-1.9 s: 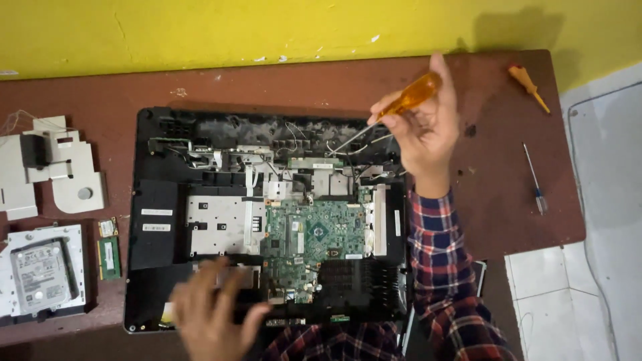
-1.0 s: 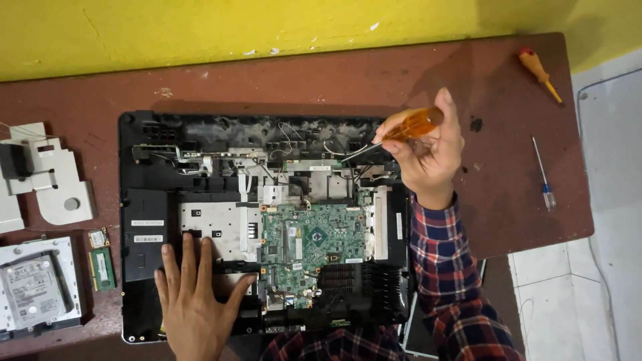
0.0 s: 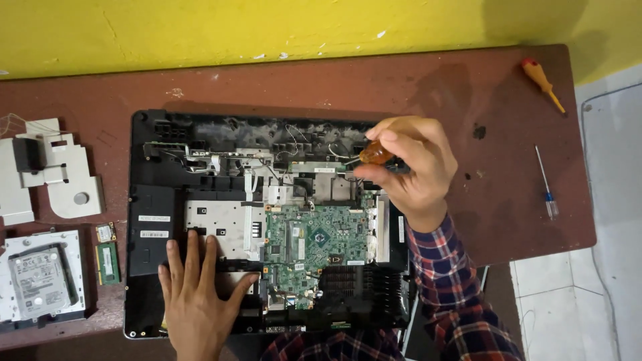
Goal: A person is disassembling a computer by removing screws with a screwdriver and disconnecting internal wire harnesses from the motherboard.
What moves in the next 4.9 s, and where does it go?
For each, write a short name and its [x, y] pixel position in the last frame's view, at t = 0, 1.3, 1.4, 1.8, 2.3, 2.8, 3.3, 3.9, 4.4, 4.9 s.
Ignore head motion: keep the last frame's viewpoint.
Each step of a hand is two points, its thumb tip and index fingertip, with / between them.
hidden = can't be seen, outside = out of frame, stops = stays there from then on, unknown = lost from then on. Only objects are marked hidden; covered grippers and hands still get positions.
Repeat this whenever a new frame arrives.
right hand: [359, 171]/[384, 135] [400, 158]/[393, 133] [377, 178]/[388, 145] [396, 146]/[387, 134] [396, 148]/[403, 100] [380, 160]/[382, 143] [387, 161]/[384, 131] [395, 161]/[397, 143] [382, 170]/[392, 158] [380, 167]/[392, 152]

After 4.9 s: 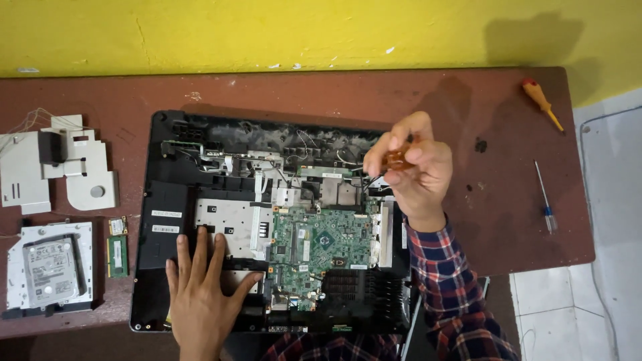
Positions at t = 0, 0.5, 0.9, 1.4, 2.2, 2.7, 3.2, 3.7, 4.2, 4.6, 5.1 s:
screwdriver with translucent amber handle: [395, 159] [396, 155] [398, 147] [396, 151] [401, 151] [395, 151] [394, 151] [394, 152] [394, 147] [393, 136] [396, 138]
right hand: [389, 172]/[403, 157] [392, 169]/[410, 146] [414, 150]/[412, 130] [412, 153]/[397, 131] [415, 148]/[424, 127] [409, 155]/[419, 122] [392, 162]/[411, 128] [380, 162]/[420, 143] [393, 154]/[417, 130] [387, 144]/[428, 106] [378, 146]/[422, 119]

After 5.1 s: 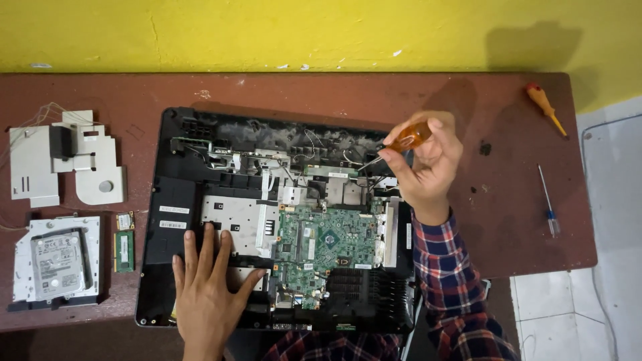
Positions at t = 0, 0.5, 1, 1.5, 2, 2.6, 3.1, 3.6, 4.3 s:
screwdriver with translucent amber handle: [403, 140] [406, 148] [398, 141] [403, 140] [403, 141] [406, 150] [407, 149] [411, 149] [454, 164]
right hand: [385, 148]/[430, 122] [386, 158]/[442, 129] [395, 148]/[453, 110] [401, 147]/[438, 121] [397, 147]/[449, 120] [389, 154]/[444, 133] [392, 154]/[446, 131] [396, 153]/[451, 132] [432, 159]/[519, 153]

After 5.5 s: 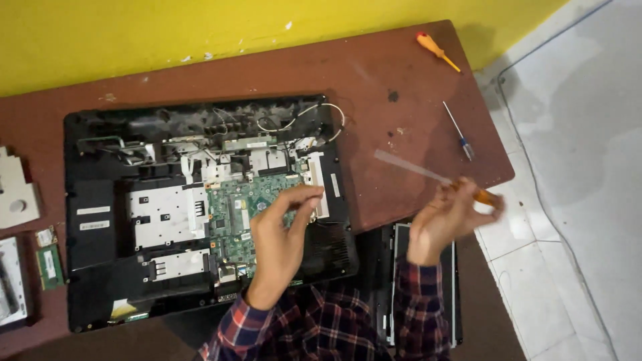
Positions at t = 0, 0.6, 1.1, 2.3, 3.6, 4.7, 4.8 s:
screwdriver with translucent amber handle: [461, 188] [456, 165] [454, 167] [408, 164] [354, 167] stops
left hand: [315, 200]/[321, 191] [384, 145]/[383, 138] [389, 135]/[394, 127] [248, 158]/[247, 136] [258, 171]/[253, 157] [251, 153]/[257, 157] [250, 152]/[257, 156]
right hand: [474, 183]/[498, 196] [470, 172]/[483, 185] [467, 175]/[484, 186] [412, 168]/[432, 177] [266, 156]/[265, 139] [258, 154]/[260, 157] [260, 149]/[263, 157]

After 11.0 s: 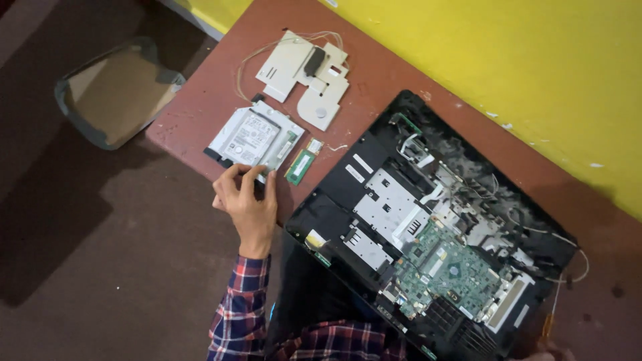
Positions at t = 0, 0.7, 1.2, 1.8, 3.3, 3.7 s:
small narrow green circuit board: [282, 150] [292, 141] stops
left hand: [270, 170]/[262, 170] [339, 201]/[334, 186] [343, 201]/[333, 180] [404, 236]/[399, 197] [401, 239]/[393, 200] [400, 239]/[394, 200]
right hand: [551, 343]/[562, 339] [510, 333]/[523, 325] [507, 331]/[523, 322] [510, 329]/[522, 322] [519, 270]/[526, 261] [581, 312]/[576, 307]

